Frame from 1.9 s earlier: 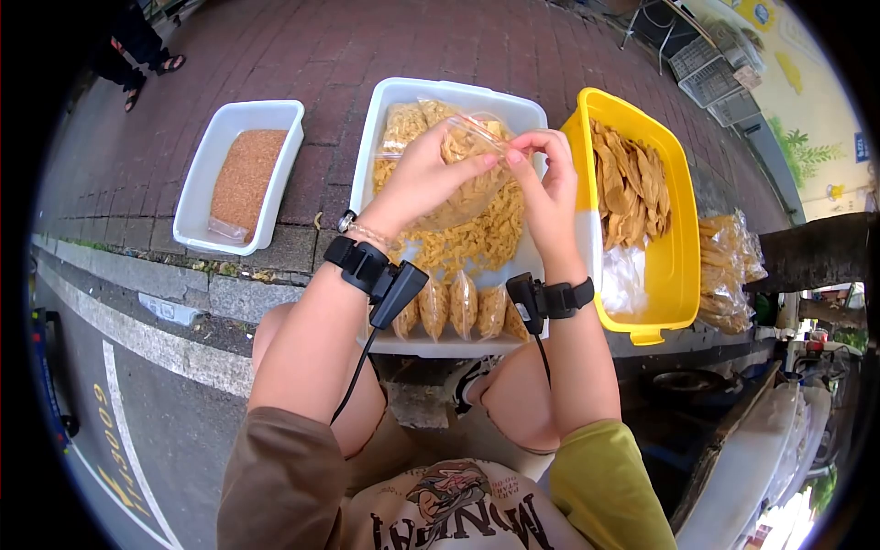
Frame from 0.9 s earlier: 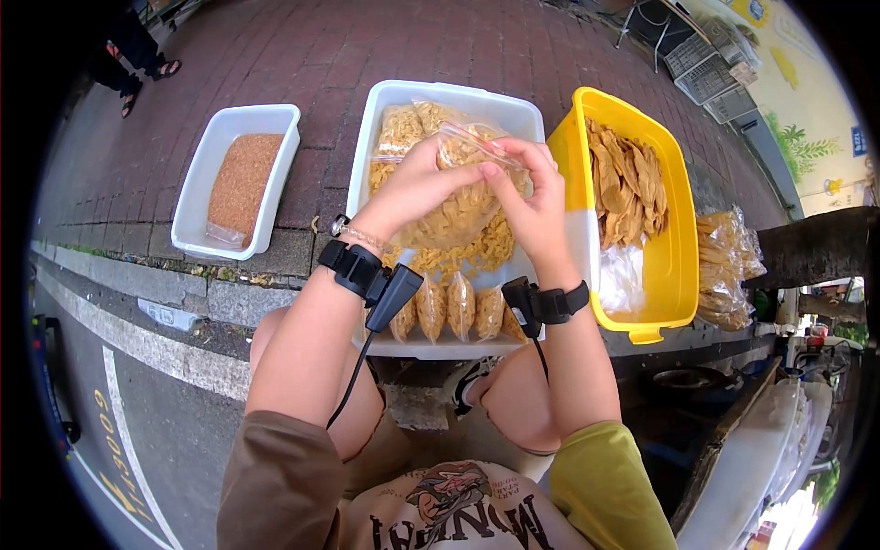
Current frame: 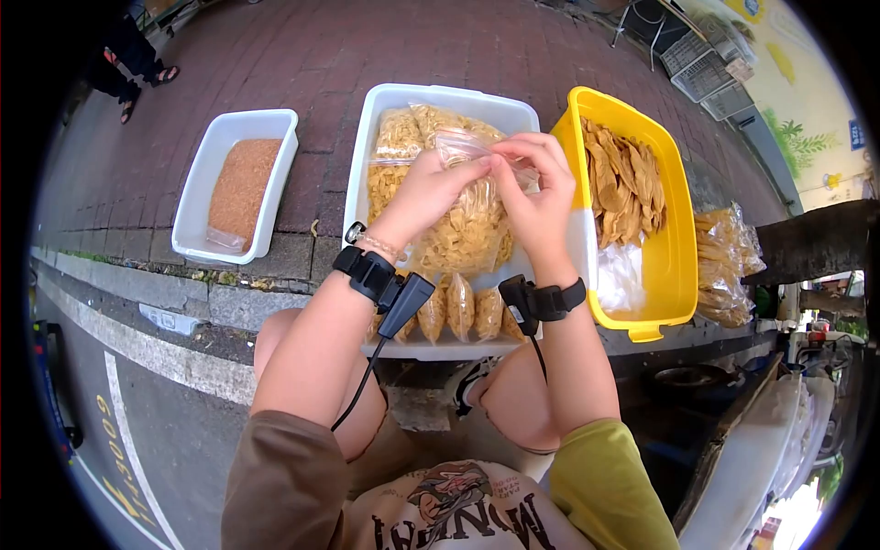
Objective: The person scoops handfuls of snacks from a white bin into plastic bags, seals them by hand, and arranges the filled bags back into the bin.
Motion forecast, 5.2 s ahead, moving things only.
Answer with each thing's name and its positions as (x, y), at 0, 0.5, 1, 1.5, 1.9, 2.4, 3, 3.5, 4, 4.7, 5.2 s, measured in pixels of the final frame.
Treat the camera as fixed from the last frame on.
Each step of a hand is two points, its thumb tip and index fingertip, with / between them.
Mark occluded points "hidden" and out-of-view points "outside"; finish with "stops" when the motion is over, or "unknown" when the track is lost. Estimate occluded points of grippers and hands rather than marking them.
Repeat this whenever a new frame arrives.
clear zip bag of yellow snacks: (462, 213) (454, 209) (451, 211) (461, 192) (451, 192) (459, 190) (466, 200) (455, 198) (453, 202) (451, 200) (449, 195)
left hand: (488, 156)/(492, 151) (477, 148)/(480, 149) (469, 142)/(475, 144) (475, 145)/(477, 143) (452, 130)/(461, 133) (461, 124)/(477, 126) (478, 138)/(491, 137) (465, 135)/(471, 136) (473, 145)/(472, 147) (472, 140)/(465, 140) (454, 124)/(456, 127)
right hand: (498, 154)/(500, 150) (494, 166)/(494, 152) (478, 140)/(482, 141) (518, 143)/(518, 135) (503, 145)/(495, 140) (524, 136)/(515, 131) (515, 139)/(510, 135) (495, 149)/(494, 143) (485, 157)/(485, 154) (484, 152)/(486, 145) (495, 142)/(494, 143)

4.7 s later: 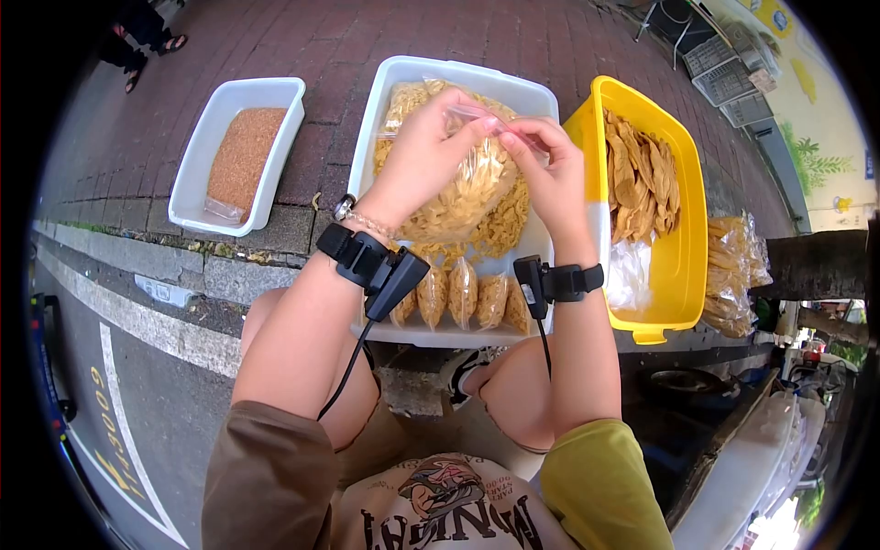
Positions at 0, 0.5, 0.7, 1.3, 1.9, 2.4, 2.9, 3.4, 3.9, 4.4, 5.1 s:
clear zip bag of yellow snacks: (465, 181) (463, 175) (463, 175) (463, 181) (460, 192) (482, 180) (471, 179) (487, 170) (489, 167) (489, 170) (478, 169)
left hand: (493, 118)/(485, 118) (475, 99)/(476, 103) (471, 98)/(473, 106) (481, 109)/(475, 111) (487, 128)/(480, 130) (504, 125)/(497, 122) (495, 125)/(494, 115) (510, 132)/(513, 118) (509, 135)/(512, 117) (509, 132)/(512, 121) (495, 127)/(492, 118)
right hand: (506, 133)/(507, 125) (518, 123)/(516, 124) (517, 126)/(515, 126) (504, 137)/(502, 135) (490, 136)/(490, 135) (520, 121)/(521, 117) (511, 125)/(506, 128) (533, 121)/(534, 121) (532, 125)/(535, 123) (532, 126)/(534, 122) (501, 137)/(510, 131)

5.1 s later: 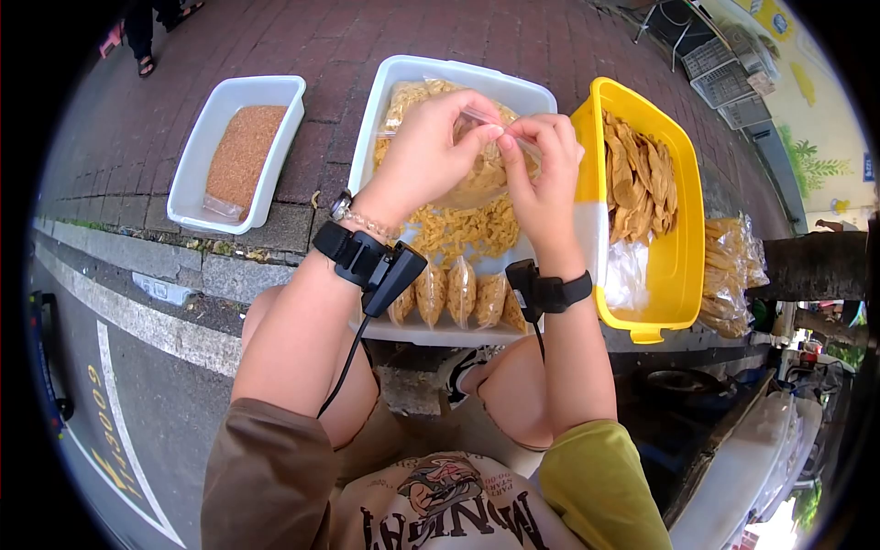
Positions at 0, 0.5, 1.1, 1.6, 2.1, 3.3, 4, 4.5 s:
clear zip bag of yellow snacks: (480, 168) (473, 163) (468, 171) (454, 160) (461, 157) (501, 125) (469, 141) (473, 159)
left hand: (497, 127)/(494, 117) (485, 125)/(479, 116) (465, 87)/(465, 85) (425, 71)/(421, 73) (441, 77)/(432, 78) (496, 121)/(476, 114) (468, 78)/(462, 88) (478, 99)/(474, 108)
right hand: (503, 136)/(512, 131) (505, 143)/(514, 138) (531, 122)/(510, 119) (449, 148)/(449, 126) (450, 154)/(456, 130) (500, 129)/(513, 110) (461, 140)/(478, 114) (498, 120)/(494, 114)

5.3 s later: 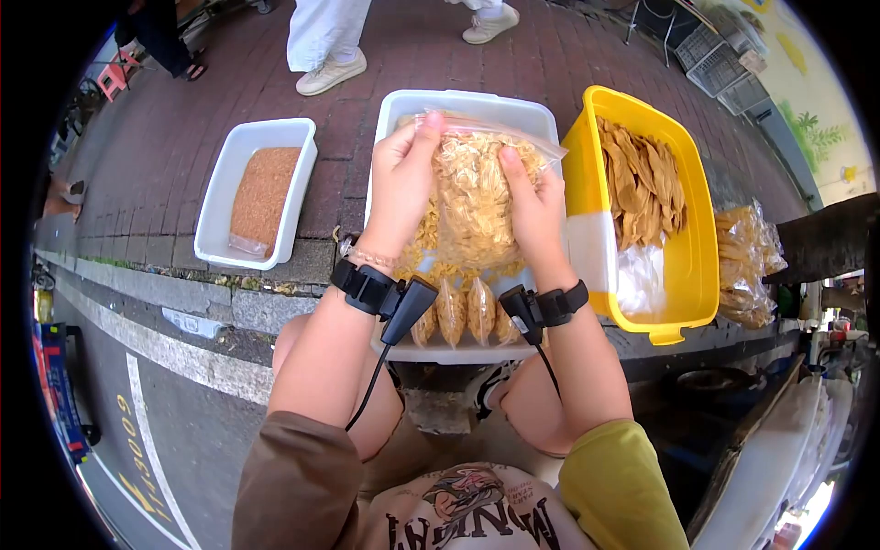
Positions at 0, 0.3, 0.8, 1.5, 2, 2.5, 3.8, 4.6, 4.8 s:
clear zip bag of yellow snacks: (477, 192) (488, 202) (481, 203) (488, 253) (533, 270) stops
clear plastic zip bag: hidden hidden hidden hidden hidden hidden (625, 248) (509, 142) (503, 153)
left hand: (439, 115)/(454, 127) (464, 128)/(468, 138) (452, 166)/(456, 159) (444, 220)/(431, 201) (425, 227)/(409, 203) (421, 221)/(405, 204) (414, 201)/(399, 180) (474, 151)/(485, 167) (466, 127)/(489, 140)
right hand: (507, 148)/(498, 142) (505, 154)/(490, 152) (495, 172)/(498, 153) (519, 237)/(519, 231) (547, 252)/(548, 253) (541, 256)/(543, 255) (624, 229)/(630, 233) (573, 128)/(552, 126) (553, 138)/(541, 138)

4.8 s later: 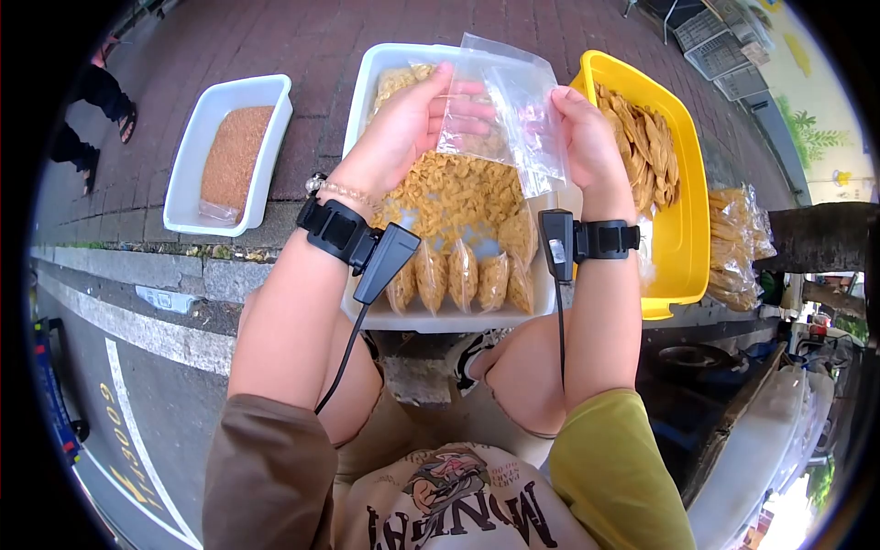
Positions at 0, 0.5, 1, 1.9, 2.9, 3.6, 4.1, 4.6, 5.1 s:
clear plastic zip bag: (498, 103) (468, 87) (461, 87) (457, 159) (407, 105) (395, 112) (394, 120) (381, 118) (394, 112)
left hand: (459, 69)/(484, 87) (405, 82)/(414, 75) (352, 58)/(332, 33) (427, 137)/(415, 134) (367, 116)/(374, 112) (346, 108)/(363, 89) (346, 107)/(366, 88) (336, 114)/(355, 94) (340, 118)/(361, 93)
right hand: (554, 92)/(541, 91) (529, 83)/(480, 84) (542, 88)/(548, 86) (490, 108)/(501, 109) (470, 194)/(475, 192) (408, 194)/(426, 203) (449, 190)/(468, 202) (368, 215)/(410, 204) (384, 209)/(402, 198)

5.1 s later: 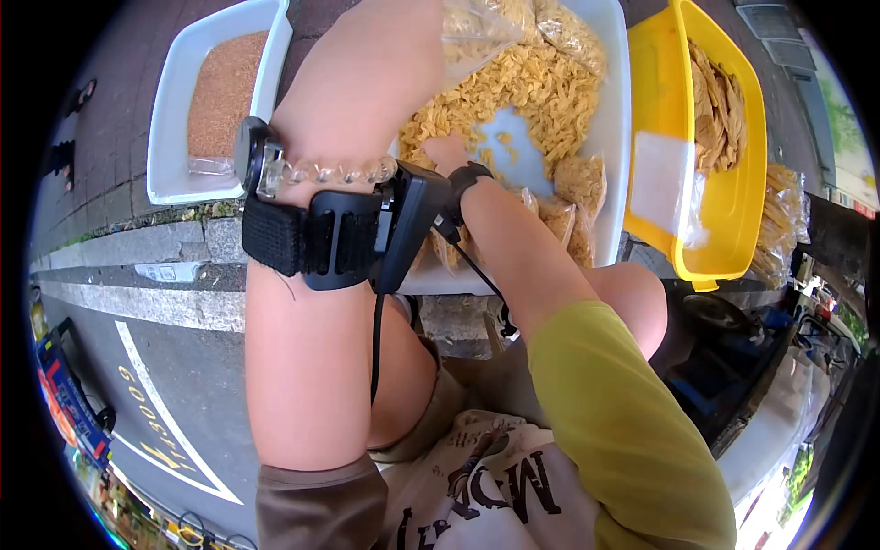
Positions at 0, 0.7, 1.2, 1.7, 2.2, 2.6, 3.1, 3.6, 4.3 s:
clear plastic zip bag: (474, 34) (526, 48) (570, 111) (561, 100) (544, 100) (503, 104) hidden hidden (538, 71)
handful of yellow snack flakes: (443, 135) (622, 116) (617, 78) (574, 76) hidden hidden hidden hidden hidden
left hand: (386, 40)/(416, 3) (478, 58)/(492, 13) (563, 114)/(571, 49) (544, 104)/(560, 44) (585, 144)/(620, 109) (548, 123)/(565, 87) (559, 95)/(556, 92) (532, 99)/(525, 93) (493, 56)/(526, 14)
right hand: (422, 142)/(442, 127) (613, 102)/(616, 85) (590, 85)/(617, 54) (564, 106)/(557, 75) (549, 136)/(542, 115) (538, 135)/(532, 128) (538, 128)/(536, 105) (537, 123)/(532, 105) (595, 105)/(594, 103)

